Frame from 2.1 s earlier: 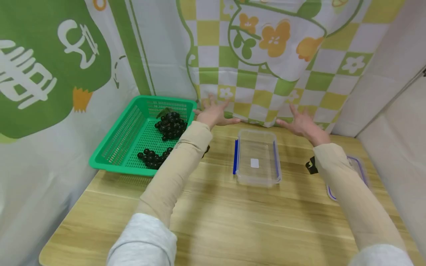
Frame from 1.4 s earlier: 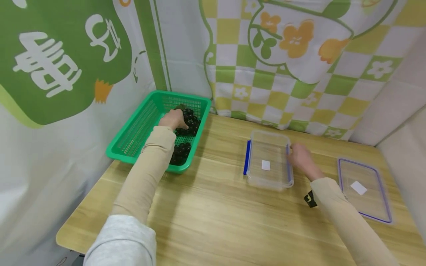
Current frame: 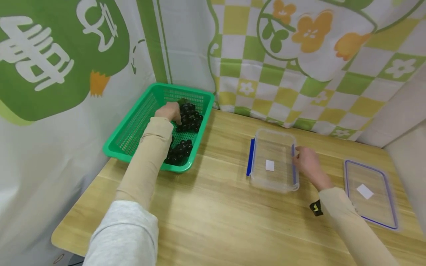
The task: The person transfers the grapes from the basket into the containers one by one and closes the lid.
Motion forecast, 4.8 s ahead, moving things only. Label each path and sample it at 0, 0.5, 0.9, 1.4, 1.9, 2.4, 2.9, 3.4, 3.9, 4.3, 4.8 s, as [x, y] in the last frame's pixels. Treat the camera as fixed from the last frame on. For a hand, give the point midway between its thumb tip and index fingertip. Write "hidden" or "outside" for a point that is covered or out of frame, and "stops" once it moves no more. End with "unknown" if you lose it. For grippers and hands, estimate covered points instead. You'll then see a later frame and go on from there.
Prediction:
dark grape bunch with green leaf: [189, 117] [189, 117] [189, 117] [192, 118] [191, 118] [183, 116] [180, 113] [181, 107] [186, 104] [192, 102] [201, 102]
left hand: [175, 121] [180, 116] [183, 111] [185, 111] [184, 113] [176, 109] [173, 106] [173, 101] [177, 97] [182, 96] [191, 95]

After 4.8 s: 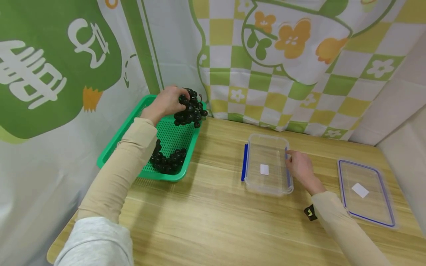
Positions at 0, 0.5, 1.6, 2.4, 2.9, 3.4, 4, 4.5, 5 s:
dark grape bunch with green leaf: [190, 110] [201, 110] [223, 119] [238, 128] [244, 130] [255, 135] [262, 141] [267, 147] [269, 152]
left hand: [182, 104] [193, 105] [216, 114] [231, 122] [237, 125] [248, 129] [255, 135] [259, 140] [264, 145]

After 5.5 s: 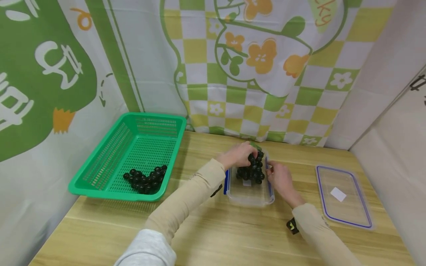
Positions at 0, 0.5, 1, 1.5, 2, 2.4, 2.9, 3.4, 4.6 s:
left hand: [245, 160] [245, 164] [246, 169] [246, 168] [247, 169] [229, 153] [173, 141] [151, 155] [158, 169]

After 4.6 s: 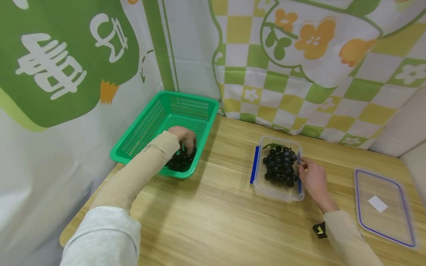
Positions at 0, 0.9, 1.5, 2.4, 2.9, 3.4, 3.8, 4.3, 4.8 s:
dark grape bunch: [180, 157] [178, 152] [183, 131] [218, 120] [253, 129] [270, 137] [284, 149] [297, 163] [292, 174]
left hand: [188, 151] [181, 142] [175, 122] [209, 112] [244, 121] [260, 130] [276, 139] [298, 155] [291, 165]
right hand: [292, 160] [292, 160] [293, 160] [294, 160] [294, 160] [294, 160] [294, 159] [298, 166] [297, 164]

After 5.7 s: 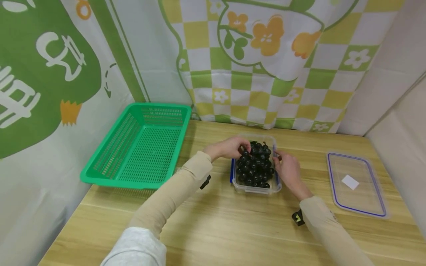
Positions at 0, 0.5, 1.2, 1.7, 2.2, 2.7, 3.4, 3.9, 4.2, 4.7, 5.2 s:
clear lid with blue rim: [356, 184] [356, 184] [356, 184] [356, 184] [356, 184] [356, 184] [356, 184] [356, 184] [355, 183] [356, 178] [342, 170]
right hand: [267, 154] [266, 154] [267, 154] [267, 154] [268, 153] [302, 156] [366, 177] [371, 185] [371, 185] [373, 181] [361, 171]

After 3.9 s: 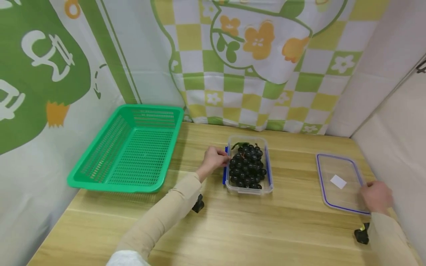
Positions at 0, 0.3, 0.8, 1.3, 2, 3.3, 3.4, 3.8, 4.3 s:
clear lid with blue rim: [343, 184] [343, 184] [343, 178] [330, 171] [310, 164] [284, 158] [282, 158] [277, 156] [267, 155]
left hand: [223, 157] [224, 157] [224, 157] [223, 157] [223, 157] [222, 158] [222, 158] [220, 153] [224, 147]
right hand: [358, 185] [358, 185] [359, 181] [348, 172] [327, 163] [302, 154] [300, 154] [294, 152] [285, 150]

